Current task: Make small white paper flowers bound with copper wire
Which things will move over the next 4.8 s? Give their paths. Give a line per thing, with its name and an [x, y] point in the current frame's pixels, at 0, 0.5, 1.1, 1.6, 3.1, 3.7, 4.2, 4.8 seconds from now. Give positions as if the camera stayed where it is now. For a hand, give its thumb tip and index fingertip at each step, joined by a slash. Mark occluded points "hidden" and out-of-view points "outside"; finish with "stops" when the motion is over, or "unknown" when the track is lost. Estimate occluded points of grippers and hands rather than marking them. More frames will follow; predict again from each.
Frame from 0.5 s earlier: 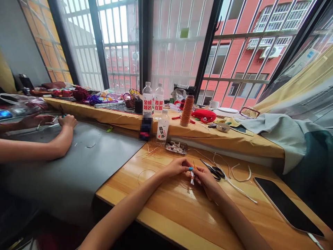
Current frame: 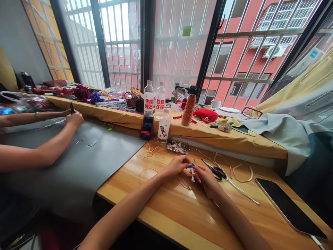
yellow tweezers: [203, 182] [199, 169] [198, 169] [196, 167] [197, 168] [205, 185] stops

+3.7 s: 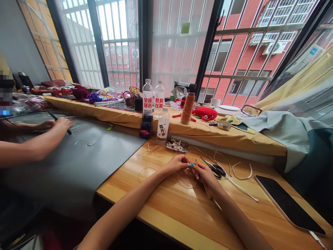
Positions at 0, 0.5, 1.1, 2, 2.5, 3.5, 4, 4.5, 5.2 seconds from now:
small white paper flower bound with copper wire: [192, 169] [192, 168] [191, 167] [190, 169] [190, 167] [191, 167] [190, 166] [192, 167] [196, 177]
yellow tweezers: [204, 183] [204, 183] [204, 183] [197, 169] [202, 176] [202, 177] [203, 176] [204, 177] [211, 174]
left hand: [191, 166]/[190, 164] [193, 162]/[192, 163] [191, 162]/[190, 162] [188, 166]/[190, 165] [190, 165]/[192, 164] [189, 164]/[191, 163] [189, 164]/[191, 162] [190, 164]/[191, 163] [197, 172]/[200, 170]
right hand: [190, 164]/[190, 166] [190, 164]/[190, 166] [191, 166]/[189, 165] [189, 168]/[187, 165] [190, 167]/[190, 163] [190, 166]/[192, 164] [192, 164]/[193, 163] [194, 165]/[193, 164] [212, 158]/[210, 149]

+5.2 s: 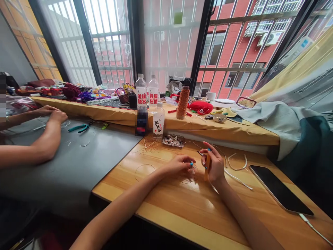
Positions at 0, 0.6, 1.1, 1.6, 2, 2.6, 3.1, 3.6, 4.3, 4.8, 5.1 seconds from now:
small white paper flower bound with copper wire: [193, 170] [195, 181] [198, 191] stops
yellow tweezers: [207, 167] [216, 165] [215, 166] [213, 166] [214, 167] hidden hidden hidden hidden hidden hidden
coil of copper wire: [185, 174] [185, 174] [185, 174] [185, 174] [185, 174] [185, 174] [181, 166] [182, 166] [181, 164] stops
left hand: [194, 165]/[196, 164] [197, 168]/[201, 169] [169, 170]/[169, 163] [141, 225]/[158, 215] [183, 159]/[187, 160] [182, 160]/[183, 154] [176, 161]/[177, 157] [178, 161]/[177, 165] unknown
right hand: [207, 151]/[205, 142] [223, 149]/[211, 145] [222, 148]/[209, 145] [218, 148]/[206, 144] [217, 149]/[206, 144] [210, 153]/[206, 149] [194, 165]/[190, 160] [197, 163]/[193, 156] [205, 168]/[198, 161] [196, 167]/[188, 157] [197, 166]/[189, 156]

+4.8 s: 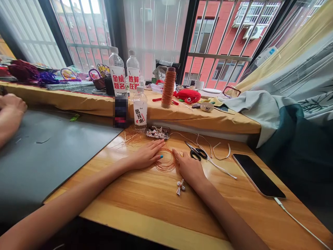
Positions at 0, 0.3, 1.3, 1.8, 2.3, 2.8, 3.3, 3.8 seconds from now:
small white paper flower bound with copper wire: [181, 186] [181, 186] [181, 186] [181, 186] [181, 186] [181, 186] [181, 186] [179, 194]
yellow tweezers: hidden hidden hidden hidden [229, 200] [208, 167] [208, 180] [231, 178]
left hand: [162, 156]/[167, 144] [163, 159]/[170, 148] [164, 160]/[170, 150] [164, 161]/[170, 151] [162, 165]/[172, 162] [168, 184]/[179, 181] [170, 186]/[174, 180] [168, 180]/[175, 175]

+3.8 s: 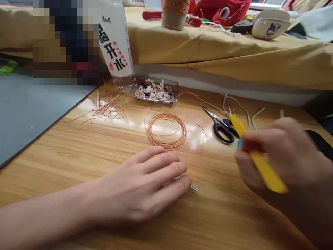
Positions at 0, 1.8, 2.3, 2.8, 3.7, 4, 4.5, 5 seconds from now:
small white paper flower bound with copper wire: [188, 184] [172, 190] [172, 190] [176, 186] [181, 183] [178, 182] [178, 178] [182, 183]
yellow tweezers: [256, 154] [189, 176] [189, 176] [189, 176] [242, 178] [258, 150] [250, 174] [246, 168]

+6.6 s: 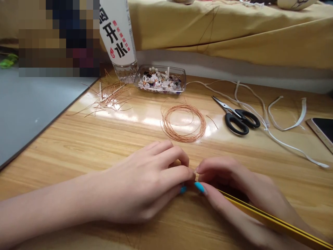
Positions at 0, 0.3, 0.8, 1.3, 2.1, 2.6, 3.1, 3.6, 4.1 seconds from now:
small white paper flower bound with copper wire: hidden [180, 186] [180, 174] [184, 167] [184, 165] [187, 162] [187, 163] [187, 164] [183, 161]
yellow tweezers: [268, 218] [249, 220] [267, 206] [257, 196] [249, 198] [247, 202] [241, 213] [225, 225] [276, 195]
left hand: [182, 184]/[191, 185] [182, 191]/[191, 189] [179, 175]/[193, 169] [181, 172]/[183, 169] [180, 171]/[186, 162] [182, 165]/[187, 167] [181, 166]/[184, 172] [182, 168]/[184, 173] [181, 164]/[186, 155]
right hand: [205, 183]/[193, 177] [207, 187]/[190, 187] [215, 178]/[207, 177] [206, 177]/[204, 173] [220, 176]/[209, 162] [217, 181]/[206, 172] [207, 191]/[200, 188] [199, 206]/[191, 205] [223, 161]/[220, 155]

